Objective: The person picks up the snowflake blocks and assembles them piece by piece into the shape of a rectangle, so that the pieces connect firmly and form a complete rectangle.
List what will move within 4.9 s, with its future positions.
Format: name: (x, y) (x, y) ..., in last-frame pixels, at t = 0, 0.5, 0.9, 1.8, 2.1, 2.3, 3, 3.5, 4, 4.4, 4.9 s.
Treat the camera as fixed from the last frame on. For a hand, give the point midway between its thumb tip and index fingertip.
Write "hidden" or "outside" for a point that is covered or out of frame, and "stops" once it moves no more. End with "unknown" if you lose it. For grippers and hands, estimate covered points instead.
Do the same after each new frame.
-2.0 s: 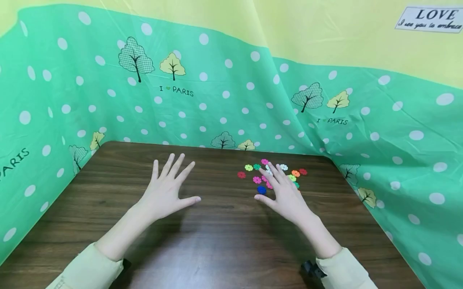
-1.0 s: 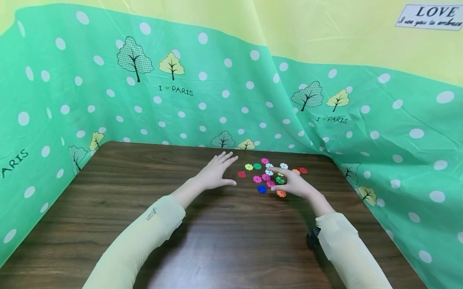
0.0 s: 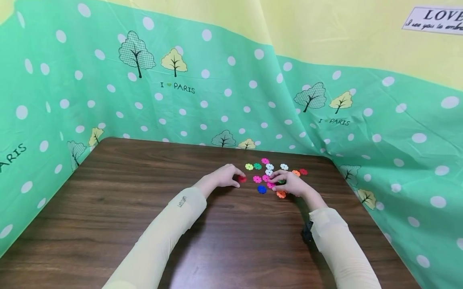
red snowflake block: (242, 180) (244, 186) (244, 190) (238, 191) (234, 185) (230, 179) (218, 178) (212, 189) (213, 194) (212, 197) (204, 198)
pink snowflake block: (271, 185) (271, 184) (272, 183) (267, 175) (260, 171) (254, 168) (231, 176) (222, 187) (219, 196) (220, 197) (214, 197)
left hand: (250, 182) (251, 184) (250, 190) (248, 189) (244, 185) (239, 177) (225, 175) (220, 185) (221, 191) (221, 195) (214, 197)
right hand: (278, 187) (278, 186) (278, 186) (273, 178) (266, 174) (258, 171) (236, 179) (230, 188) (228, 198) (227, 200) (251, 191)

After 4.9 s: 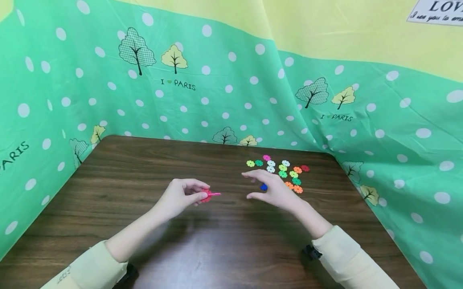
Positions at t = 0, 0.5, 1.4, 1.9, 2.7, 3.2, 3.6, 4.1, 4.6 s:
red snowflake block: (205, 195) (203, 192) (201, 182) (200, 180) (203, 180) (205, 178) (208, 181) (206, 185) (207, 187)
pink snowflake block: (215, 194) (213, 196) (210, 186) (209, 180) (213, 179) (216, 177) (218, 180) (218, 185) (218, 190)
blue snowflake block: (264, 187) (264, 187) (265, 184) (259, 178) (252, 163) (240, 170) (231, 178) (227, 183) (226, 186)
left hand: (215, 195) (215, 195) (213, 188) (213, 184) (219, 183) (223, 181) (225, 185) (226, 190) (225, 193)
right hand: (252, 188) (266, 186) (271, 185) (265, 179) (258, 165) (247, 171) (237, 178) (235, 185) (233, 188)

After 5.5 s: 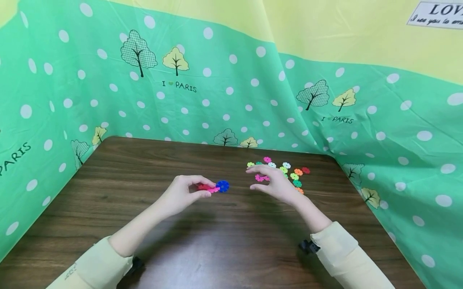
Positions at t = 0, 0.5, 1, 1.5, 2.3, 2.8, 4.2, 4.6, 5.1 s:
pink snowflake block: (213, 189) (211, 187) (213, 188) (209, 189) (206, 185) (207, 182) (210, 182) (211, 187) (212, 188)
pink snowflake block: (259, 177) (259, 177) (259, 177) (260, 179) (257, 168) (251, 166) (232, 180) (231, 186) (233, 187)
left hand: (220, 193) (217, 191) (217, 192) (217, 193) (216, 189) (219, 185) (224, 183) (225, 189) (226, 191)
right hand: (255, 181) (266, 181) (266, 179) (266, 179) (261, 171) (256, 167) (237, 181) (236, 187) (238, 188)

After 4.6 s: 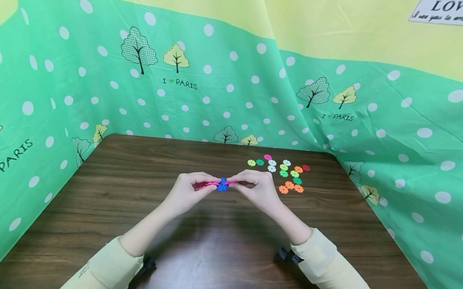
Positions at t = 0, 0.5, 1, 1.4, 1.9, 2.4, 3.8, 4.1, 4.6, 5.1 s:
blue snowflake block: (222, 185) (224, 185) (222, 186) (218, 185) (216, 184) (216, 183) (213, 182) stops
pink snowflake block: (231, 182) (233, 183) (232, 185) (228, 184) (226, 183) (226, 183) (223, 180) stops
pink snowflake block: (268, 174) (268, 174) (268, 174) (268, 174) (268, 174) (268, 174) (264, 169) (262, 164) (255, 159) (240, 171)
right hand: (236, 184) (239, 185) (242, 180) (259, 170) (273, 172) (275, 175) (270, 171) (267, 166) (258, 161) (244, 168)

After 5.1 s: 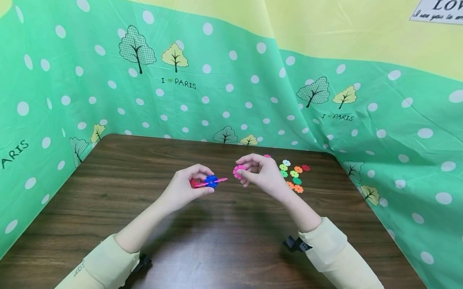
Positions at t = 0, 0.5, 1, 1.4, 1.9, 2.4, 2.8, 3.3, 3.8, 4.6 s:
red snowflake block: (195, 184) (196, 184) (196, 186) (197, 186) (198, 186) (198, 185) (198, 187) (200, 202) (199, 202) hidden
blue snowflake block: (211, 181) (213, 183) (212, 184) (213, 184) (214, 185) (213, 184) (214, 184) (216, 189) stops
pink snowflake block: (239, 172) (233, 177) (234, 179) (235, 179) (235, 180) (231, 181) (232, 179) (233, 181) (235, 179) (235, 187)
left hand: (220, 184) (222, 184) (224, 186) (225, 187) (226, 187) (225, 185) (225, 185) (228, 188) (228, 190) (230, 191)
right hand: (244, 170) (238, 175) (238, 177) (239, 178) (239, 179) (237, 178) (239, 176) (239, 178) (242, 176) (239, 182)

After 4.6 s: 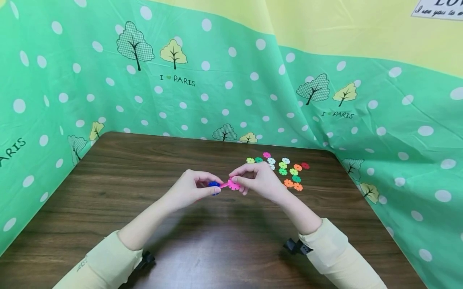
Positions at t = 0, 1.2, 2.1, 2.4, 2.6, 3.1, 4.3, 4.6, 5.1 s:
pink snowflake block: (224, 185) (219, 183) (212, 180) (212, 180) (212, 180) (212, 179) stops
pink snowflake block: (234, 185) (225, 175) (217, 171) (217, 171) (217, 171) (218, 170) (219, 171) (220, 170) (222, 172)
orange snowflake block: (283, 187) (283, 187) (283, 187) (283, 187) (281, 187) (283, 185) (263, 159) (255, 156) (241, 159)
left hand: (229, 190) (223, 188) (218, 184) (217, 183) (216, 184) (217, 182) (219, 175) stops
right hand: (238, 180) (251, 167) (283, 184) (284, 187) (285, 186) (288, 188) (269, 163) (263, 159) (250, 160)

